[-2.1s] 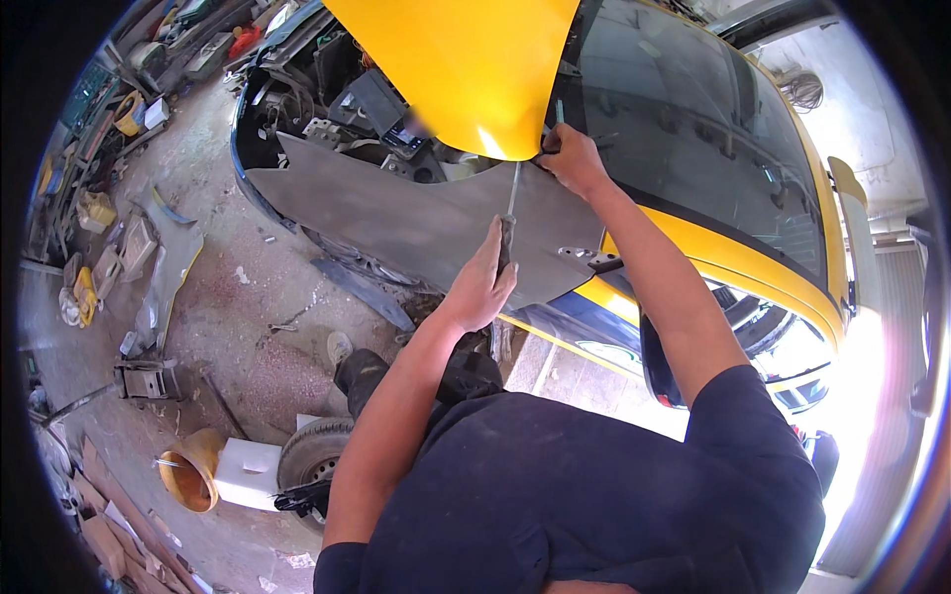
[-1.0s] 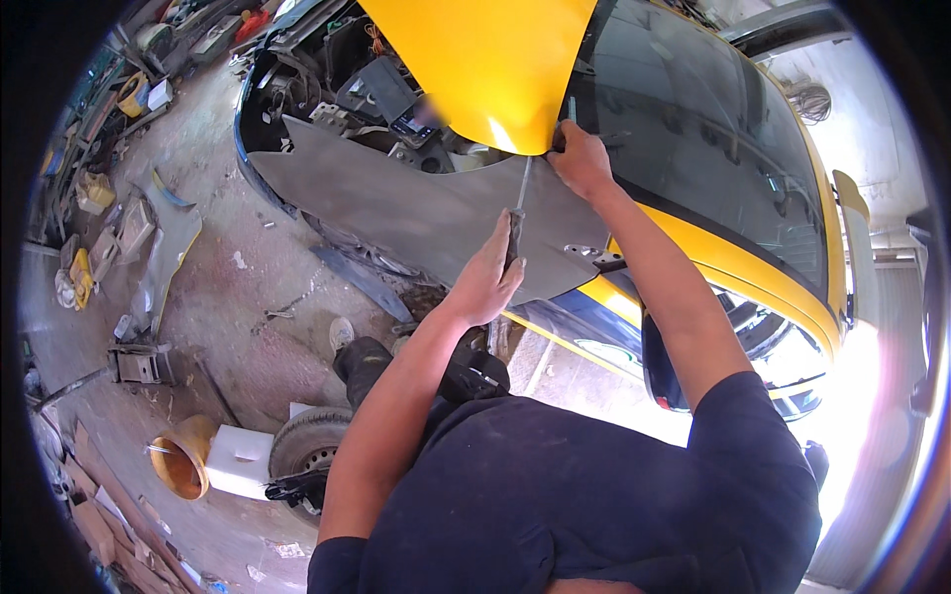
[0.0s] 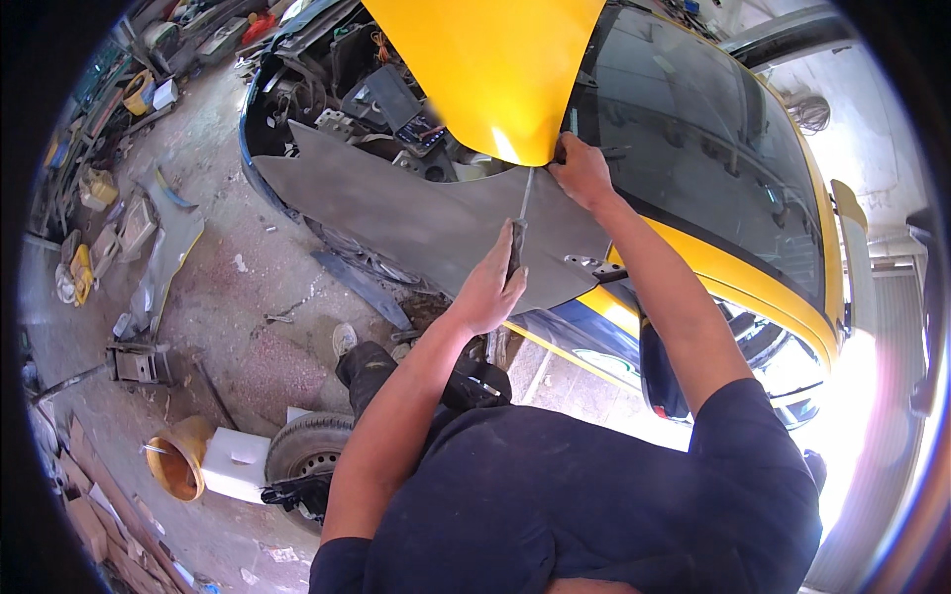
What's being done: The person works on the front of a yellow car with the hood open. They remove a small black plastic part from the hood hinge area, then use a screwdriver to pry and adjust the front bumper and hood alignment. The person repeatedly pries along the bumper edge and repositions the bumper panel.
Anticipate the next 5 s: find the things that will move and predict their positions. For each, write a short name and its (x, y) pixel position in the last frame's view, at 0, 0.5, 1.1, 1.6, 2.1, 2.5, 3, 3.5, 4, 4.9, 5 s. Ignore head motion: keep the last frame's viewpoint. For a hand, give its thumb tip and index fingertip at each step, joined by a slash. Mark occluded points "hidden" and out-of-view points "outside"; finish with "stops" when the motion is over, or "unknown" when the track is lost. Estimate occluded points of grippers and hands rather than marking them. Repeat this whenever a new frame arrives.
long screwdriver with dark handle: (520, 224) (519, 225) (519, 225) (522, 224) (528, 224) (520, 226) (501, 225) (499, 224) (502, 226) (514, 225) (512, 225)
left hand: (524, 271)/(502, 220) (524, 271)/(503, 221) (524, 270)/(503, 219) (526, 269)/(505, 218) (535, 270)/(512, 220) (523, 269)/(503, 218) (504, 267)/(490, 220) (501, 266)/(492, 220) (501, 269)/(488, 220) (516, 268)/(500, 217) (513, 270)/(496, 222)
right hand: (552, 164)/(560, 150) (551, 165)/(561, 148) (552, 163)/(560, 146) (555, 162)/(563, 146) (568, 166)/(573, 154) (592, 184)/(566, 169) (565, 174)/(550, 163) (564, 167)/(560, 150) (549, 169)/(560, 118) (550, 163)/(568, 116) (555, 169)/(577, 138)

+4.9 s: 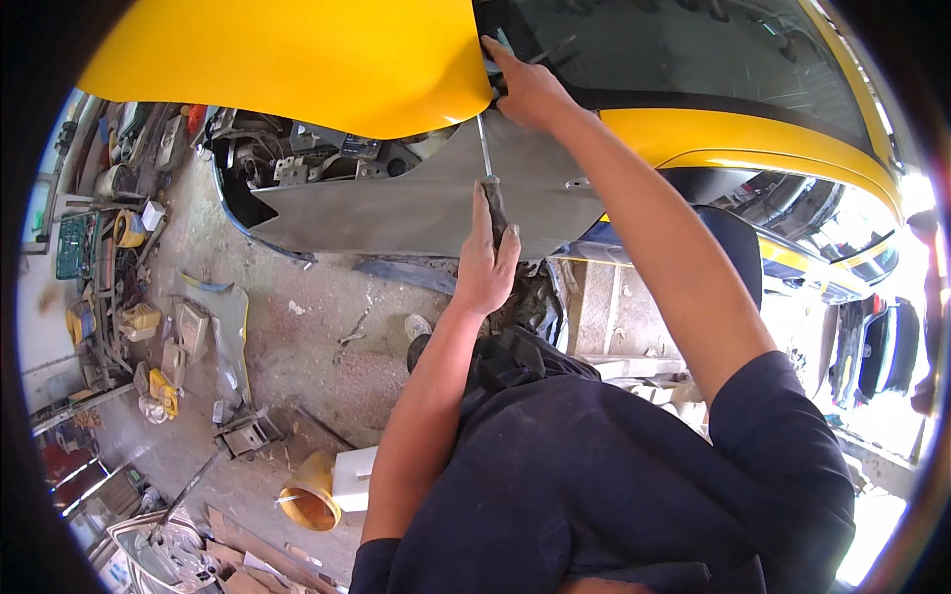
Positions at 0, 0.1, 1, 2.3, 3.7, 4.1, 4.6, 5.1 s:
long screwdriver with dark handle: (490, 181) (491, 181) (466, 182) stops
left hand: (513, 223)/(473, 179) (512, 226)/(475, 184) (420, 135)/(415, 114) (401, 138)/(411, 108) unknown
right hand: (503, 96)/(494, 40) (507, 101)/(512, 57) (462, 210)/(469, 214) (468, 214)/(478, 214) (465, 216)/(481, 211) (463, 217)/(478, 210) (466, 216)/(488, 195) (464, 215)/(482, 205)

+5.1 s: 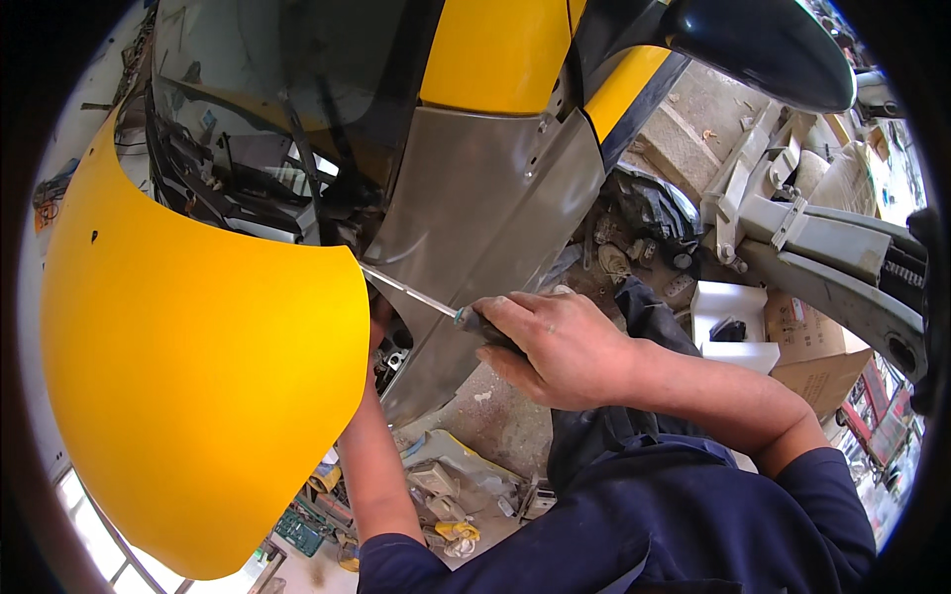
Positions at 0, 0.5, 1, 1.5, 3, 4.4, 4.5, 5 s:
long screwdriver with dark handle: (458, 316) (458, 311) (462, 302) (470, 293) (482, 255) (480, 244) stops
small black plastic part: hidden hidden hidden (340, 180) (345, 164) (348, 143) stops
left hand: (382, 290)/(349, 265) (415, 350)/(389, 331) (534, 328)/(503, 298) (537, 318)/(511, 287) (557, 283)/(514, 255) stops
right hand: (489, 354)/(491, 313) (487, 343)/(496, 317) (488, 313)/(494, 302) (388, 189)/(381, 189) (375, 170)/(273, 170) (371, 157)/(300, 155) (370, 157)/(299, 157) (370, 163)/(289, 157)

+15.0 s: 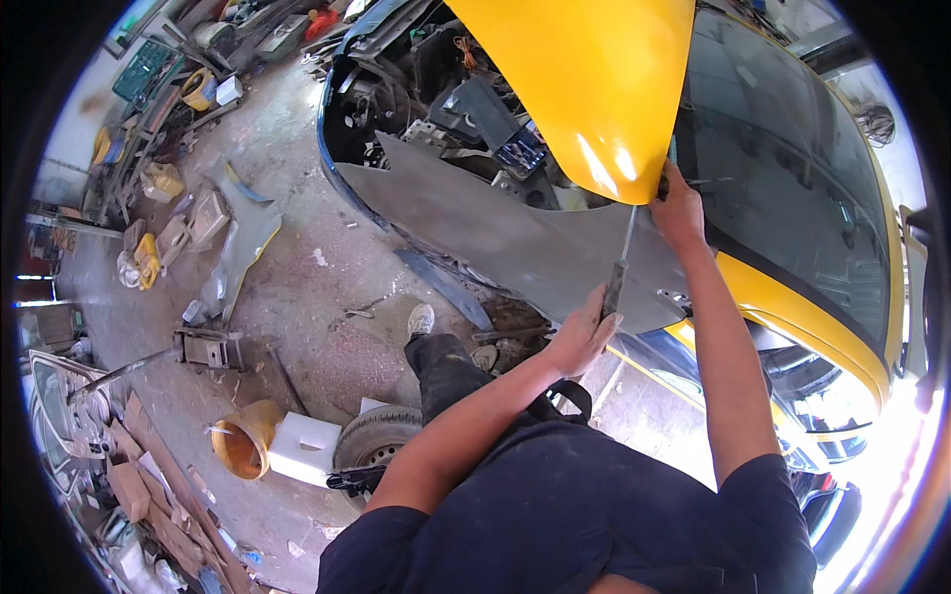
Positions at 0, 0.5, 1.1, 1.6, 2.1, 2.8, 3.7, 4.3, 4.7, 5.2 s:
long screwdriver with dark handle: (620, 264) (620, 265) (620, 265) (621, 265) (619, 264) (621, 264) (589, 257) (624, 267) (643, 308) (510, 356)
small black plastic part: (663, 187) (662, 187) (664, 187) (663, 188) (660, 187) (662, 188) (650, 350) (420, 459) (472, 456) (472, 454)
left hand: (616, 316)/(609, 284) (616, 316)/(609, 287) (616, 317)/(609, 287) (615, 318)/(608, 285) (614, 318)/(607, 284) (616, 318)/(608, 286) (584, 310)/(587, 288) (615, 282)/(619, 289) (630, 322)/(629, 327) (483, 377)/(480, 363)
right hand: (654, 196)/(662, 161) (654, 197)/(660, 162) (654, 195)/(659, 161) (654, 196)/(659, 161) (652, 196)/(658, 162) (654, 194)/(659, 163) (639, 349)/(647, 335) (419, 457)/(417, 457) (471, 452)/(468, 449) (472, 447)/(466, 445)

